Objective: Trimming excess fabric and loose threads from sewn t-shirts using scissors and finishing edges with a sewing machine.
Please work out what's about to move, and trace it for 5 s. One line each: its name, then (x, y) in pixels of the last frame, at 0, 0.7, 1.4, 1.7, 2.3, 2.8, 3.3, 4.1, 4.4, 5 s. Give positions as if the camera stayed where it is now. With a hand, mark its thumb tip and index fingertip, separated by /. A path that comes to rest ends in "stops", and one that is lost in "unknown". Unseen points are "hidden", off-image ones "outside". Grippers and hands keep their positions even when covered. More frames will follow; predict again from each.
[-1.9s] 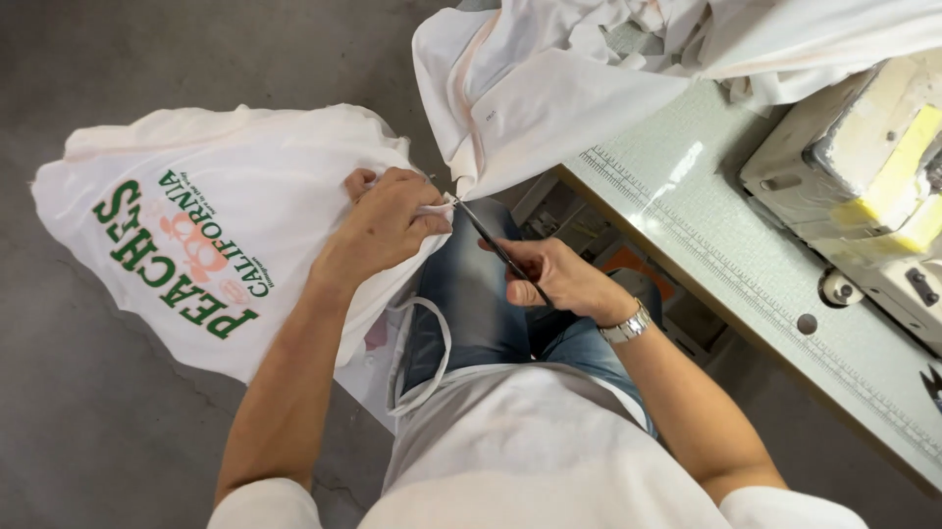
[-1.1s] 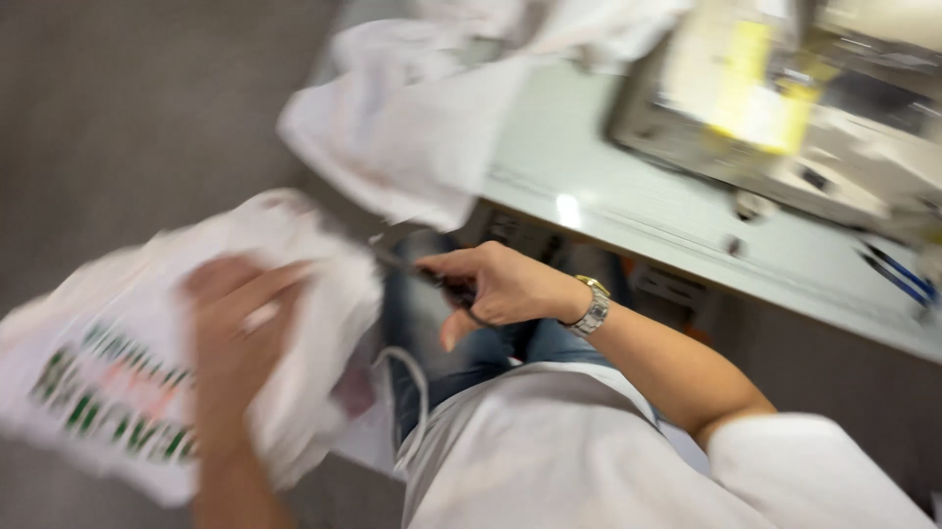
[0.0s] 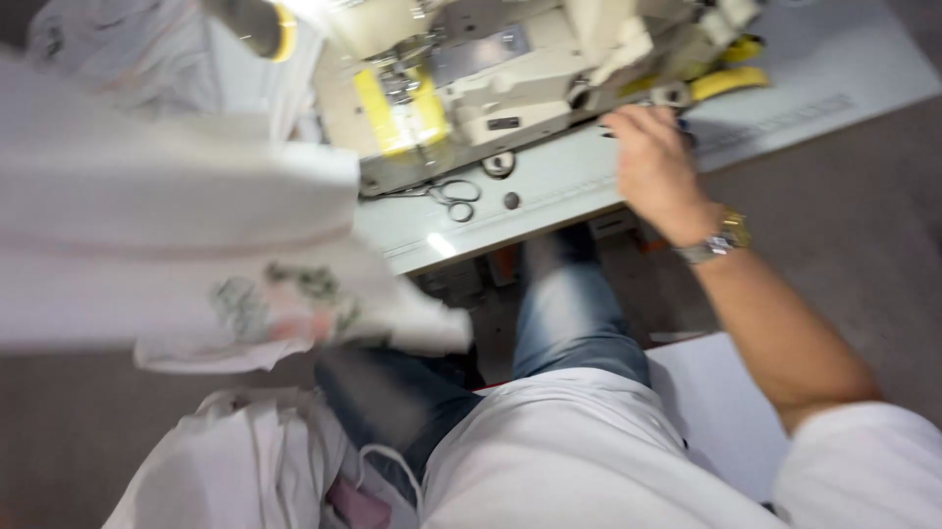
white t-shirt with green print: (199, 257) (314, 252) (329, 233) (343, 247) (352, 245) (362, 237) (361, 241) (362, 248) stops
blue-handled thread snips: (648, 135) (623, 127) (407, 178) (412, 206) (421, 183) (407, 161) (392, 167) (402, 168) (399, 167) (390, 177)
left hand: (7, 151)/outside (311, 193)/(306, 175) (333, 162)/(337, 157) (359, 186)/(366, 182) (366, 185)/(370, 169) (364, 167)/(367, 168) (351, 157)/(359, 166) (354, 169)/(364, 183) (354, 183)/(361, 187) (357, 179)/(366, 185)
right hand: (620, 150)/(598, 126) (643, 149)/(624, 126) (374, 198)/(378, 147) (377, 220)/(378, 197) (385, 190)/(384, 180) (389, 169)/(395, 153) (380, 179)/(370, 172) (379, 183)/(378, 170) (377, 182)/(388, 167) (381, 186)/(369, 186)

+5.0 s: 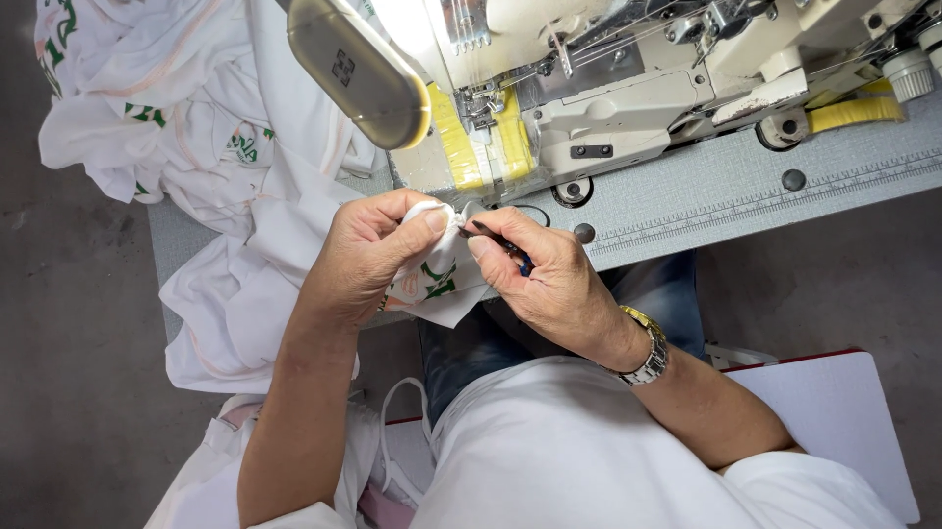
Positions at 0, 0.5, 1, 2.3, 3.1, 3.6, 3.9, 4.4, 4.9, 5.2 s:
white t-shirt with green print: (422, 273) (425, 273) (333, 230) (335, 231) (333, 226) (334, 225) (337, 226) (378, 262) (361, 269) (332, 241)
blue-handled thread snips: (502, 245) (505, 244) (498, 251) (508, 254) (511, 258) (512, 260) (508, 259) (515, 307) (506, 330) (516, 259)
left hand: (441, 221)/(449, 225) (443, 226)/(451, 230) (463, 244)/(463, 239) (472, 252)/(472, 246) (465, 246)/(466, 241) (465, 241)/(466, 238) (471, 248)/(473, 245) (467, 340)/(473, 353) (423, 325)/(445, 333) (447, 271)/(451, 264)
right hand: (477, 241)/(462, 238) (480, 239)/(464, 236) (475, 244)/(470, 259) (486, 246)/(488, 263) (491, 253)/(482, 250) (494, 253)/(479, 251) (493, 250)/(483, 252) (492, 300)/(475, 286) (499, 311)/(491, 303) (469, 274)/(491, 273)

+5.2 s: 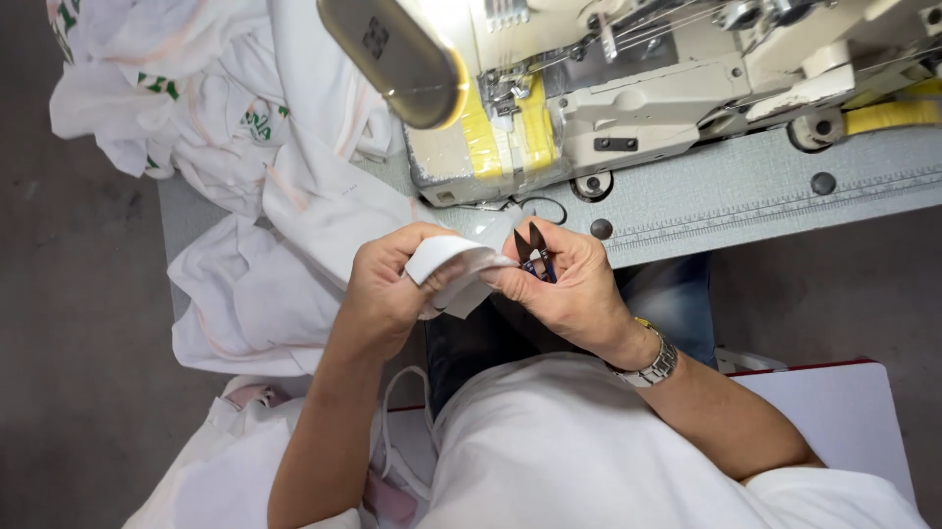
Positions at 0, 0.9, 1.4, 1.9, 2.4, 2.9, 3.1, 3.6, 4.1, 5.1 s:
white t-shirt with green print: (346, 228) (336, 210) (338, 209) (341, 209) (343, 206) (341, 209) (340, 211) (345, 207) stops
blue-handled thread snips: (534, 254) (539, 233) (535, 239) (535, 248) (545, 242) (555, 254) (549, 245) (557, 242) (557, 244) (553, 250)
left hand: (463, 264)/(466, 256) (461, 195)/(468, 208) (469, 204)/(467, 230) (488, 215)/(487, 231) (502, 232)/(487, 238) (487, 224)/(477, 229) (487, 225)/(479, 227) (498, 234)/(487, 230) (496, 222)/(492, 224) (491, 226)/(486, 237)
right hand: (485, 267)/(507, 268) (513, 229)/(499, 227) (514, 229)/(503, 235) (508, 233)/(507, 255) (519, 223)/(520, 253) (529, 244)/(517, 245) (522, 239)/(509, 238) (526, 232)/(519, 238) (538, 237)/(525, 253) (526, 241)/(515, 239)

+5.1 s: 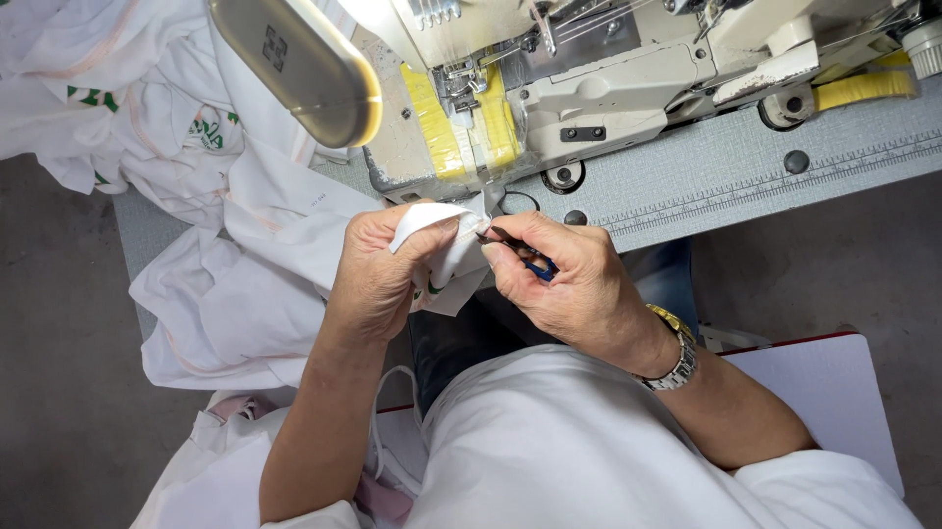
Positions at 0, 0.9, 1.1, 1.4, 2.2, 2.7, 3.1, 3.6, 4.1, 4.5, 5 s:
blue-handled thread snips: (521, 251) (525, 257) (554, 236) (535, 216) (523, 261) (523, 257) (522, 256) (512, 266) (509, 271) (548, 279) (572, 242)
left hand: (456, 228)/(452, 241) (482, 254)/(481, 247) (478, 262)/(479, 257) (470, 267)/(464, 250) (472, 249)/(463, 233) (479, 250)/(464, 240) (485, 250)/(472, 239) (485, 262)/(475, 250) (485, 277)/(477, 258) (462, 279)/(448, 271) (445, 261)/(439, 264)
right hand: (492, 244)/(481, 242) (500, 248)/(509, 266) (509, 246)/(509, 238) (488, 239)/(500, 249) (495, 253)/(483, 252) (499, 250)/(488, 252) (496, 248)/(487, 252) (497, 260)/(491, 278) (492, 262)/(491, 274) (502, 261)/(502, 254) (531, 232)/(530, 236)

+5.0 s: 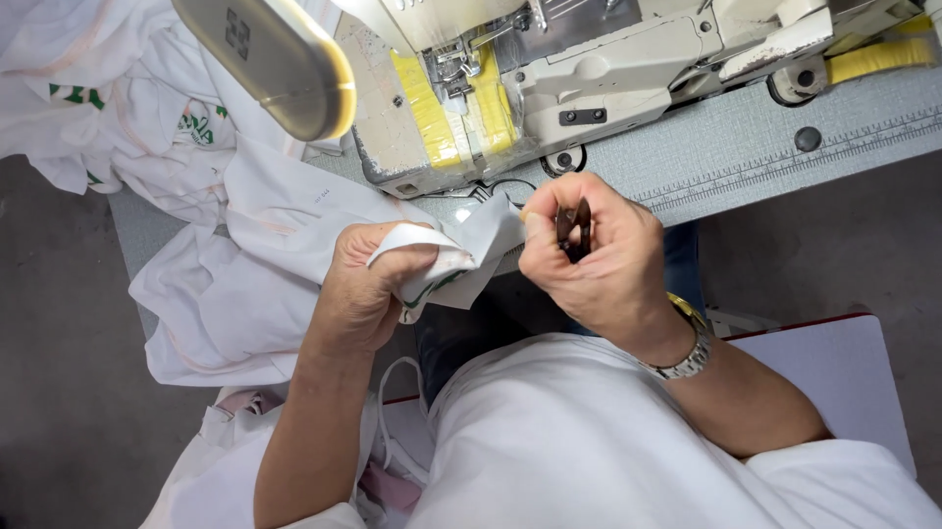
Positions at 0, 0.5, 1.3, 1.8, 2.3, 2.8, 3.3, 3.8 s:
white t-shirt with green print: (302, 217) (306, 215) (302, 219) (303, 217) (301, 219) (300, 218) (301, 218) (332, 232)
blue-handled thread snips: (574, 231) (552, 246) (514, 272) (513, 265) (513, 266) (513, 267) (554, 244) (501, 249)
left hand: (443, 254)/(437, 257) (456, 259)/(447, 266) (435, 241)/(422, 286) (436, 245)/(446, 270) (459, 251)/(456, 254) (448, 244)/(438, 278) (458, 250)/(458, 275) (482, 269)/(412, 253)
right hand: (531, 221)/(529, 226) (485, 256)/(469, 256) (484, 275)/(473, 255) (486, 265)/(470, 255) (517, 244)/(511, 249) (483, 268)/(494, 284) (498, 281)/(492, 221) (447, 260)/(458, 265)

